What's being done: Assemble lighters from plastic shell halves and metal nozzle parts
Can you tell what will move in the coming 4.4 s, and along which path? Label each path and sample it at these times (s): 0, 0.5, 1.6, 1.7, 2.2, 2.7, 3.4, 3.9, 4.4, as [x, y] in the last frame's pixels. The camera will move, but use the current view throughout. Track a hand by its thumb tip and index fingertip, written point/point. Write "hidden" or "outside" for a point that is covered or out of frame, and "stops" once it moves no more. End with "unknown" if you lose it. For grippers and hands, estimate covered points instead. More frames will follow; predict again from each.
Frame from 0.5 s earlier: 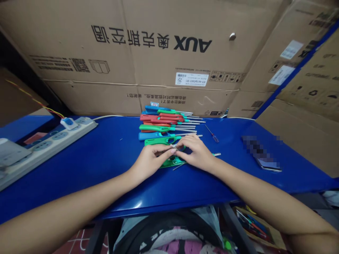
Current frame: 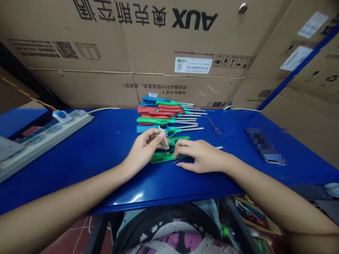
small translucent lighter fuel tank: [165, 140] [167, 147] [169, 152] [170, 152] [169, 152] [168, 148] [169, 151] [167, 147] [163, 153]
open green lighter shell with metal nozzle: [171, 156] [171, 156] [171, 156] [171, 156] [171, 156] [171, 156] [171, 156] [171, 156] [179, 152]
left hand: [168, 133]/[166, 139] [166, 144]/[167, 152] [176, 151]/[172, 158] [177, 151]/[173, 158] [177, 150]/[174, 158] [177, 151]/[175, 151] [177, 152]/[175, 159] [173, 149]/[171, 146] [170, 156]/[170, 154]
right hand: [179, 165]/[176, 161] [178, 151]/[180, 151] [180, 150]/[179, 153] [179, 150]/[178, 153] [177, 150]/[178, 153] [178, 145]/[181, 148] [177, 146]/[179, 150] [180, 134]/[180, 138] [179, 141]/[179, 138]

